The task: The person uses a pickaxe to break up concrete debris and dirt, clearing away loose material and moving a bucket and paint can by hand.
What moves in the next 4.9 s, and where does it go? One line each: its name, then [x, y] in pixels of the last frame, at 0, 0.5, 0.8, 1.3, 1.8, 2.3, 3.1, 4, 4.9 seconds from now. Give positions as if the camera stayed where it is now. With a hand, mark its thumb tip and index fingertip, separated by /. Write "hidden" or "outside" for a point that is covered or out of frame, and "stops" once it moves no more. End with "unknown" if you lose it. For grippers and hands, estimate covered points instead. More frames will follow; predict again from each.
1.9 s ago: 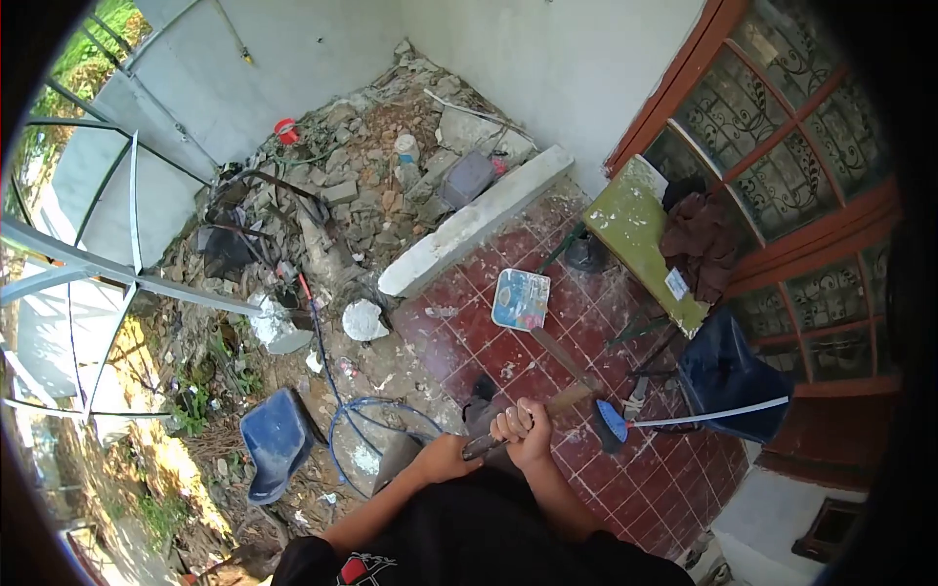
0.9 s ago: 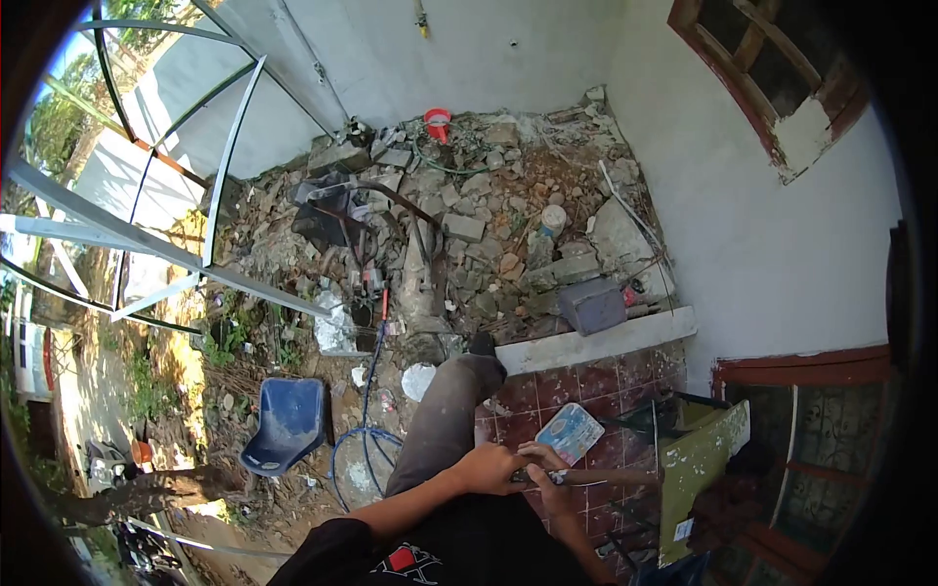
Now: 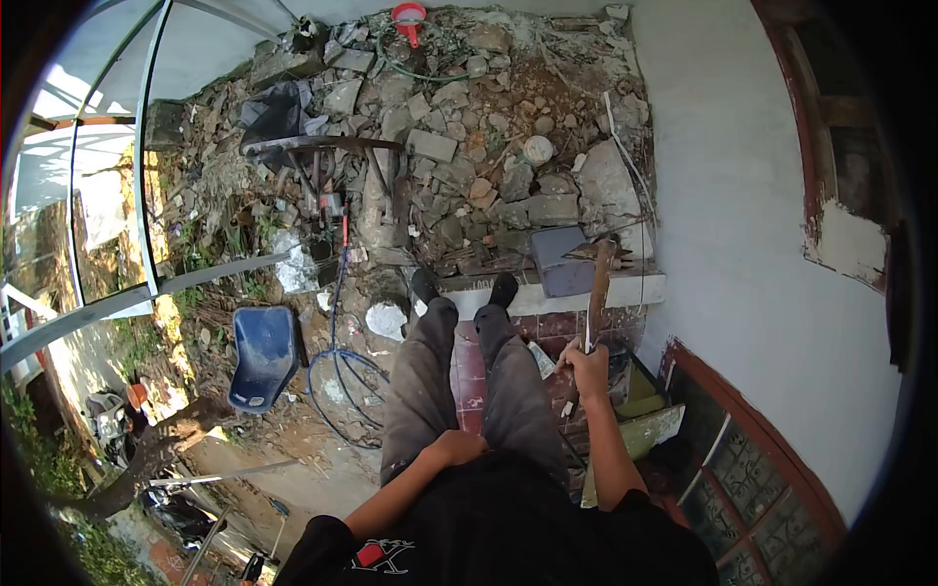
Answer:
small pickaxe with wooden handle: [598, 297] [522, 256] [478, 198] [471, 183] [469, 227] [471, 200] [525, 114] [506, 100] [508, 178]
left hand: [494, 453]/[480, 454] [478, 330]/[481, 329] [470, 213]/[477, 214] [466, 204]/[466, 206] [472, 239]/[472, 245] [477, 218]/[472, 221] [331, 124]/[316, 114] [327, 130]/[318, 126] [342, 134]/[330, 129]
right hand: [568, 352]/[566, 359] [514, 291]/[514, 298] [469, 212]/[469, 221] [462, 203]/[465, 206] [468, 240]/[471, 248] [468, 216]/[471, 223] [529, 129]/[532, 138] [501, 110]/[502, 118] [499, 185]/[499, 191]

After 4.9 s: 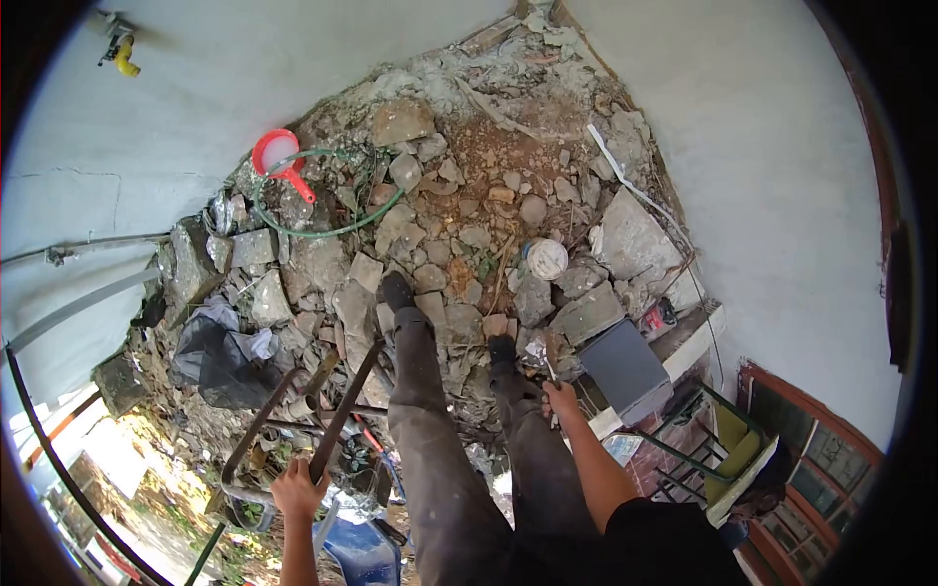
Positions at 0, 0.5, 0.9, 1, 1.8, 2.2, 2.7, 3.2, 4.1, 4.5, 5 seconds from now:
small pickaxe with wooden handle: [550, 363] [486, 323] [486, 221] [488, 203] [509, 162] [477, 177] [476, 134] [477, 192] [561, 53] [544, 71] [578, 53]
left hand: [324, 469]/[305, 474] [318, 467]/[304, 469] [304, 320]/[304, 329] [348, 250]/[349, 257] [461, 204]/[457, 193] [462, 192]/[466, 189] [457, 181]/[463, 183] [467, 145]/[470, 147] [474, 126]/[464, 122] [470, 133]/[461, 128] [467, 134]/[458, 130]
right hand: [544, 382]/[547, 388] [488, 351]/[500, 364] [478, 260]/[479, 278] [470, 246]/[473, 262] [476, 179]/[472, 194] [456, 206]/[457, 217] [463, 159]/[464, 172] [458, 219]/[459, 233] [557, 85]/[565, 99] [534, 91]/[533, 102] [554, 73]/[557, 84]

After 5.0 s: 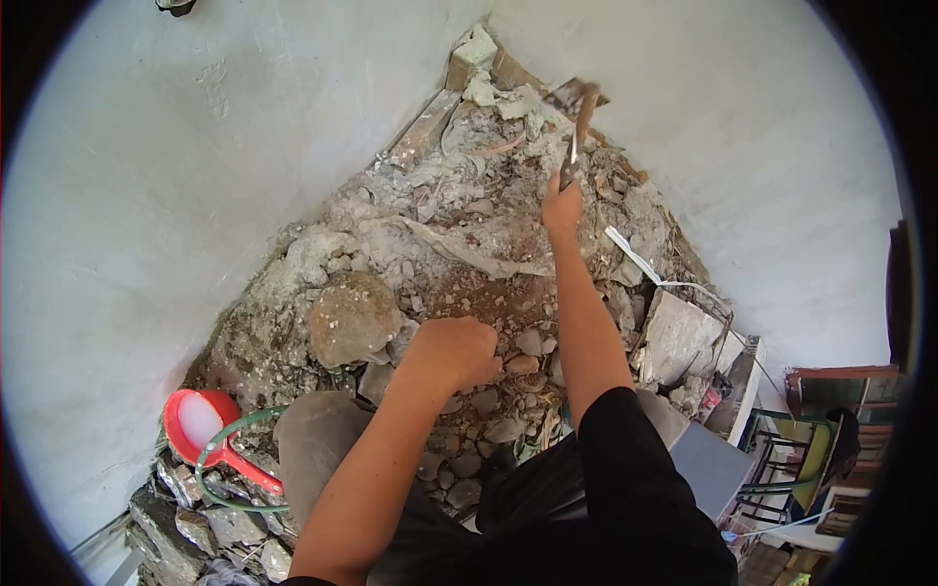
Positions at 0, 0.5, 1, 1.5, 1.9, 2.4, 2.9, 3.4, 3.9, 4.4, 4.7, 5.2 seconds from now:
small pickaxe with wooden handle: [580, 129] [616, 83] [563, 146] [549, 158] [594, 93] [536, 156] [605, 127] [642, 77] [586, 148] [606, 157] [594, 147] [573, 175]
right hand: [555, 172]/[561, 186] [584, 130]/[583, 149] [551, 177]/[555, 194] [536, 195]/[537, 213] [580, 136]/[585, 155] [530, 199]/[535, 215] [570, 170]/[567, 188] [615, 122]/[616, 143] [579, 177]/[584, 194] [571, 195]/[567, 206] [586, 178]/[591, 199] [565, 198]/[563, 215]

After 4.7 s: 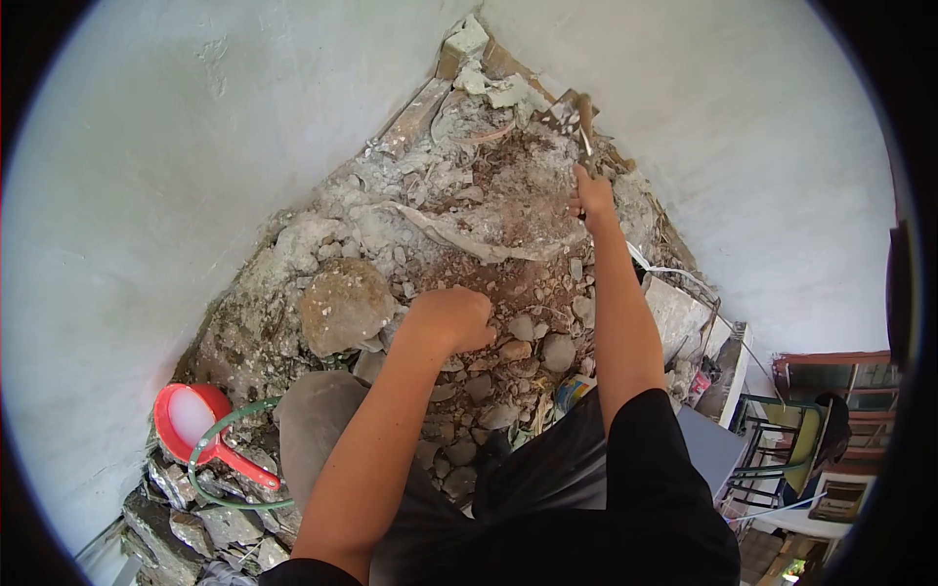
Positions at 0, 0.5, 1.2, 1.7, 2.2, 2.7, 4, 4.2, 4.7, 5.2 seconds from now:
small pickaxe with wooden handle: [586, 133] [564, 161] [589, 158] [691, 77] [571, 155] [624, 135] [567, 159] [569, 161] [567, 162] [643, 98]
right hand: [578, 163]/[583, 184] [556, 184]/[554, 201] [560, 190]/[558, 204] [651, 111]/[643, 136] [553, 184]/[548, 203] [585, 163]/[583, 169] [549, 195]/[547, 219] [553, 189]/[552, 215] [548, 202]/[547, 230] [617, 138]/[607, 160]

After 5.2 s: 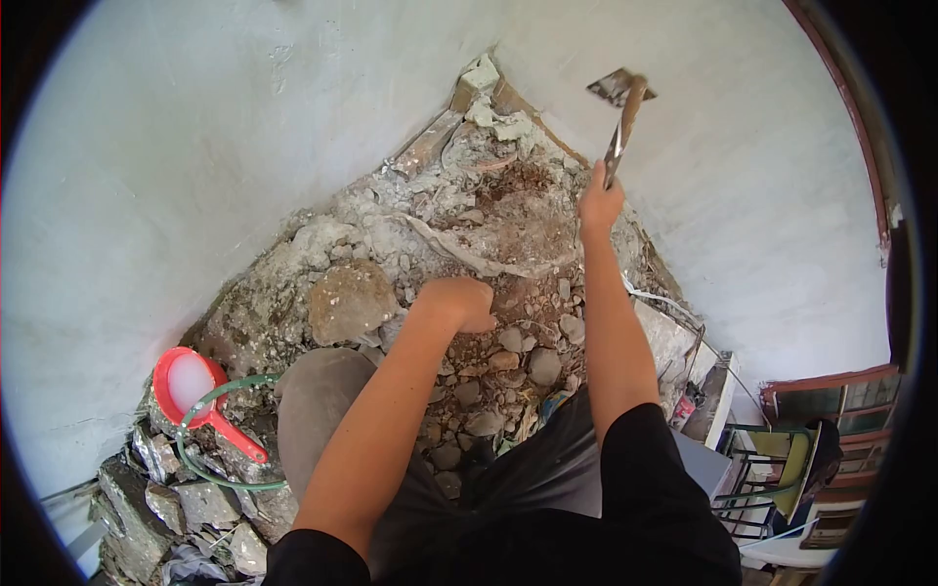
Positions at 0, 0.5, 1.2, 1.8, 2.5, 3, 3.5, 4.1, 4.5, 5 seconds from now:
small pickaxe with wooden handle: [623, 129] [733, 64] [562, 163] [580, 171] [643, 88] [535, 192] [572, 142] [505, 184] [507, 177] [520, 181]
left hand: [480, 325]/[468, 316] [489, 329]/[467, 320] [470, 319]/[450, 313] [483, 322]/[464, 315] [460, 316]/[451, 310] [469, 325]/[460, 321] [460, 318]/[453, 315] [481, 330]/[461, 325] [469, 322]/[451, 318] [471, 322]/[452, 316]
right hand: [599, 163]/[591, 183] [673, 75]/[666, 92] [560, 195]/[568, 205] [555, 210]/[559, 221] [614, 133]/[616, 148] [511, 225]/[513, 233] [552, 184]/[559, 195] [481, 224]/[486, 229] [487, 220]/[492, 227] [500, 220]/[499, 236]

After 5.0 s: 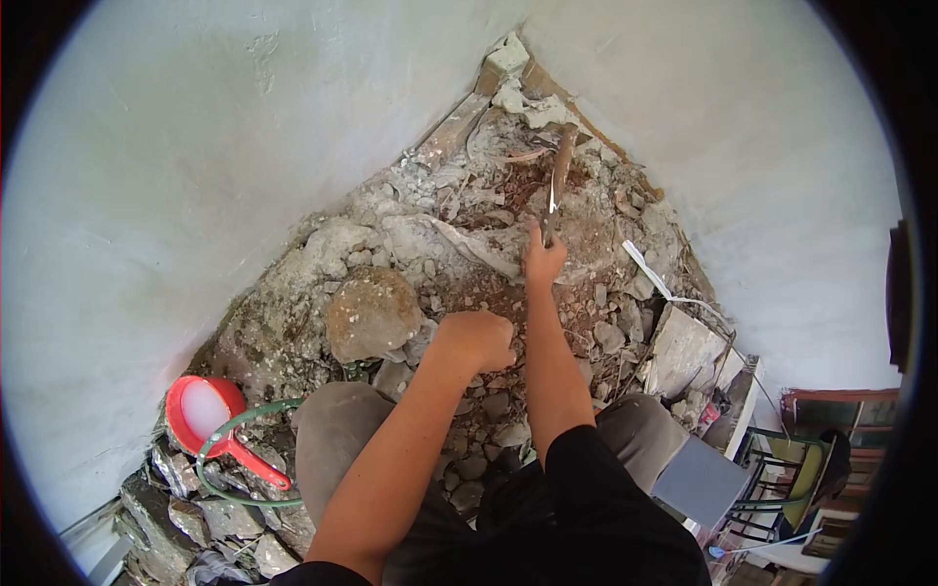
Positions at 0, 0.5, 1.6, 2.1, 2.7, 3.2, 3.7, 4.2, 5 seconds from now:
small pickaxe with wooden handle: [558, 180] [614, 256] [602, 238] [646, 208] [602, 239] [652, 238] [560, 231] [594, 243] [586, 230]
left hand: [508, 356]/[486, 346] [519, 339]/[500, 330] [520, 342]/[511, 330] [527, 341]/[517, 327] [524, 344]/[517, 331] [527, 339]/[507, 332] [525, 338]/[505, 330] [525, 345]/[506, 334] [519, 343]/[501, 331]
right hand: [536, 224]/[535, 241] [579, 291]/[576, 304] [578, 282]/[579, 293] [619, 259]/[620, 275] [576, 283]/[577, 294] [591, 246]/[591, 261] [528, 277]/[531, 287] [548, 275]/[551, 287] [543, 261]/[552, 274]

